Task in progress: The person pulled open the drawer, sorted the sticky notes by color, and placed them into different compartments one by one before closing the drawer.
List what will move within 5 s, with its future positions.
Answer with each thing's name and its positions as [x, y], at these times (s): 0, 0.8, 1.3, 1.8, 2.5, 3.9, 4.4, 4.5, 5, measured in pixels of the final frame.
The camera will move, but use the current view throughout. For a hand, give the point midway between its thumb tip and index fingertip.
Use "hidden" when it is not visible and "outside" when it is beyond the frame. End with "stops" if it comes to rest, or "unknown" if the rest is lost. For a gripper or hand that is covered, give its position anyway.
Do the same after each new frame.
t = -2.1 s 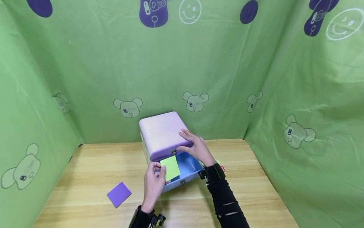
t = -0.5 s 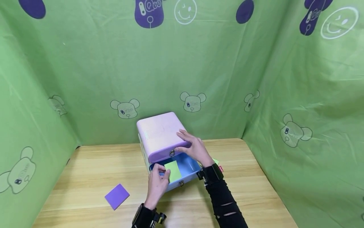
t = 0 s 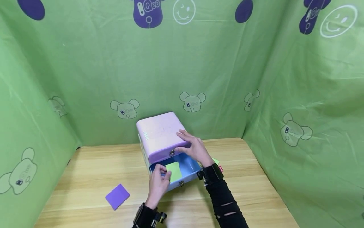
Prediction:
left hand: [178, 171] [178, 169] [184, 171] [186, 172] [186, 177] [176, 152] [174, 149] stops

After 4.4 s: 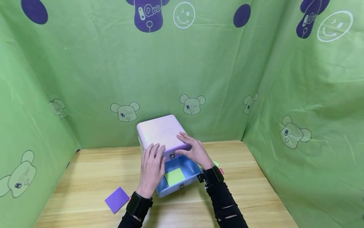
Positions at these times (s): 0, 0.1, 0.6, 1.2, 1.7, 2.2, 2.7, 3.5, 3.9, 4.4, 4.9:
green sticky note pad: [216, 165] [216, 165] [216, 165] [216, 165] [216, 165] [216, 165] [216, 165] [216, 165] [202, 164] stops
right hand: [186, 143] [185, 143] [185, 144] [188, 141] [193, 141] [198, 145] [204, 151] [210, 158] [212, 160] [212, 162] [213, 163]

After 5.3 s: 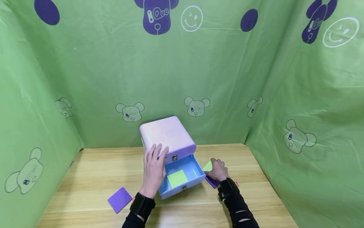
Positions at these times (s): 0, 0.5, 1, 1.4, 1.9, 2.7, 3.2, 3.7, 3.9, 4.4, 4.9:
right hand: [216, 166] [217, 165] [217, 166] [218, 165] [219, 165] [223, 164] [223, 165] [224, 166] [224, 166] [223, 165] [223, 161]

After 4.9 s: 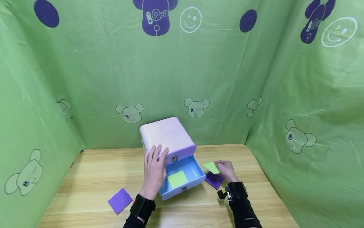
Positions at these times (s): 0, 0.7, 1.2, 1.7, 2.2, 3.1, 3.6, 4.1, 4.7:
green sticky note pad: [212, 168] [211, 163] [211, 160] [210, 158] [208, 157] [200, 159] [194, 163] [191, 166] [188, 170]
right hand: [223, 162] [224, 156] [225, 152] [224, 149] [221, 147] [214, 147] [207, 151] [204, 153] [201, 157]

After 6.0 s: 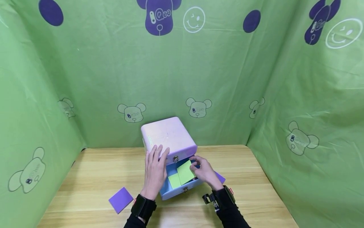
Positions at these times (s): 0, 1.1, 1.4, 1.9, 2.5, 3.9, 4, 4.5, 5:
right hand: [199, 162] [197, 164] [199, 160] [203, 157] [198, 176] [191, 196] stops

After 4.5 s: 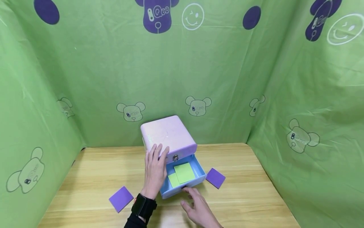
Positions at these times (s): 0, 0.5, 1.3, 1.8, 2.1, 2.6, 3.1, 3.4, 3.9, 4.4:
green sticky note pad: [174, 180] [174, 180] [174, 180] [174, 180] [174, 180] [173, 179] [171, 173] [170, 168] hidden hidden
green sticky note pad: [184, 173] [184, 173] [184, 173] [184, 173] [184, 173] [183, 172] [181, 167] [180, 164] [178, 161] hidden
blue plastic drawer: [182, 177] [182, 177] [182, 178] [182, 177] [182, 177] [181, 176] [180, 171] [179, 167] [179, 165] [180, 163]
right hand: [190, 195] [190, 194] [190, 195] [189, 194] [188, 194] [187, 193] [184, 187] [182, 183] [181, 178] [180, 176]

